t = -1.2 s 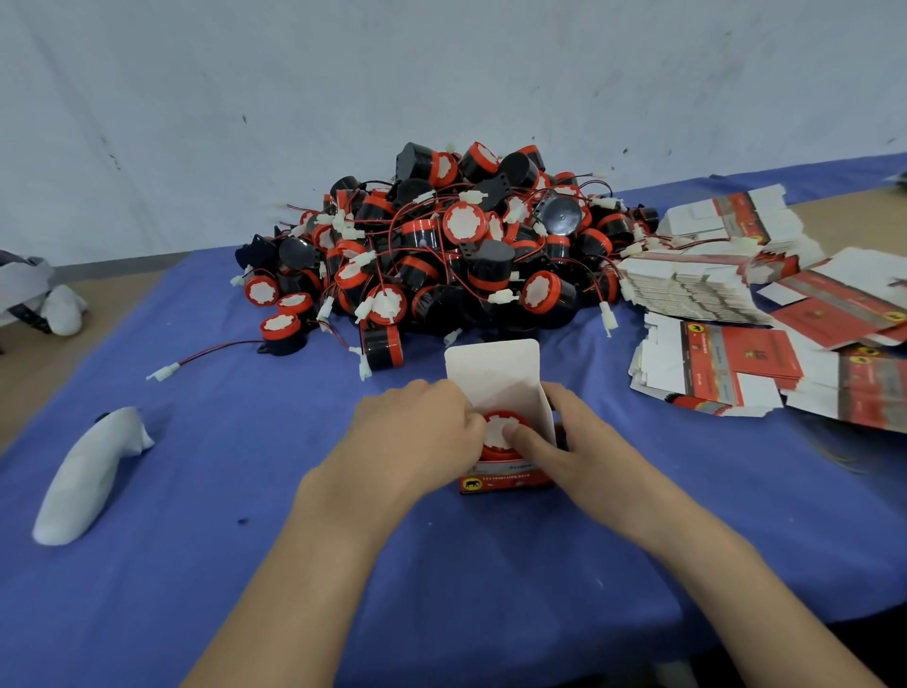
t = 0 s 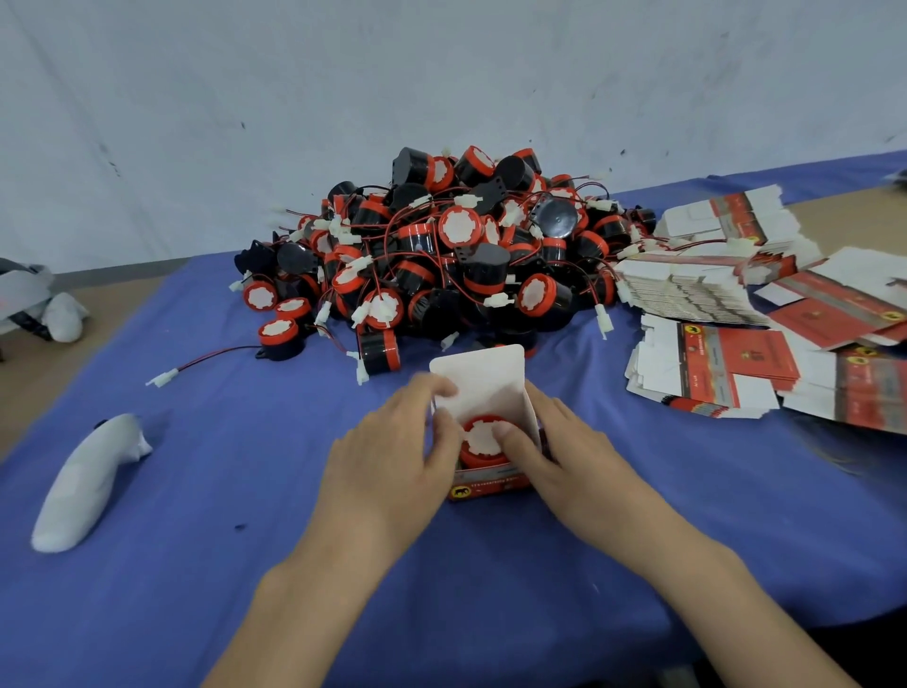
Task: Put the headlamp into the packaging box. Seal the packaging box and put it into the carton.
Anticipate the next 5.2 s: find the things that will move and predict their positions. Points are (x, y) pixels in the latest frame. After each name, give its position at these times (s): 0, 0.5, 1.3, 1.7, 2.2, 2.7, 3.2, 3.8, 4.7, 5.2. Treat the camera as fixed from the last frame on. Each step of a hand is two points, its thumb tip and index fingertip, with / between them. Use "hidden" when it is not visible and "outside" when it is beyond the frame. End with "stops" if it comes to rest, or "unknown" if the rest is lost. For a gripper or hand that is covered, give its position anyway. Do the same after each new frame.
small red packaging box: (490, 457) (488, 461) (488, 469) (486, 471) (487, 470) (487, 475) (486, 474) (484, 472) (488, 460) (521, 420)
left hand: (447, 405)/(465, 394) (459, 415)/(470, 404) (450, 433)/(481, 422) (449, 442)/(487, 447) (477, 505)/(488, 444) (464, 465)/(484, 421) (466, 472)/(477, 459) (468, 496)/(481, 464) (482, 451)/(480, 437) (472, 376)/(510, 380)
right hand: (495, 423)/(480, 401) (527, 403)/(501, 390) (516, 421)/(504, 424) (522, 443)/(496, 422) (505, 492)/(494, 466) (511, 465)/(487, 440) (509, 470)/(489, 452) (511, 488)/(496, 465) (512, 446)/(503, 448) (540, 372)/(515, 384)

